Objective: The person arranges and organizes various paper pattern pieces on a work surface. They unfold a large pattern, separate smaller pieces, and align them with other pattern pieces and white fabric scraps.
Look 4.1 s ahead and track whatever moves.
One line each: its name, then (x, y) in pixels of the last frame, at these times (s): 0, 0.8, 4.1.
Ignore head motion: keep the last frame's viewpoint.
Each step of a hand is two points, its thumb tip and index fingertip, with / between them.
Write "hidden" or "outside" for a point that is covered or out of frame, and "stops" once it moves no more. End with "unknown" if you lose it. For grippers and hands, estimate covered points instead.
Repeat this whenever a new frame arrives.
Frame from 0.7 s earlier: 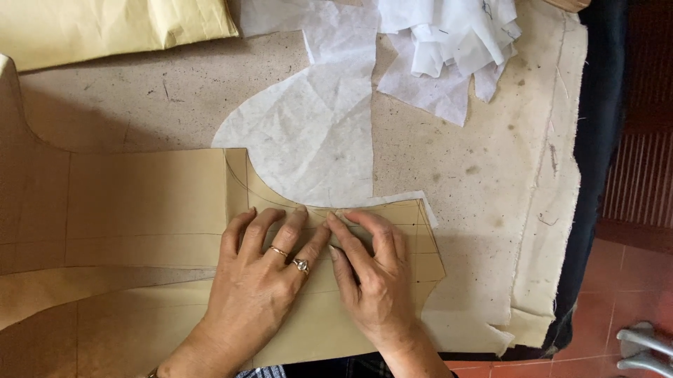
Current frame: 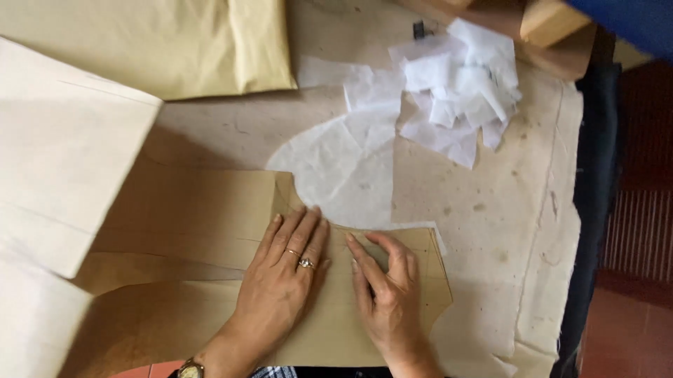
large brown paper pattern piece: (216, 257) (192, 266) (230, 210)
left hand: (328, 260)/(327, 224) (317, 255)/(297, 201) outside
right hand: (358, 261)/(348, 239) (357, 264)/(347, 243) (365, 286)/(361, 266)

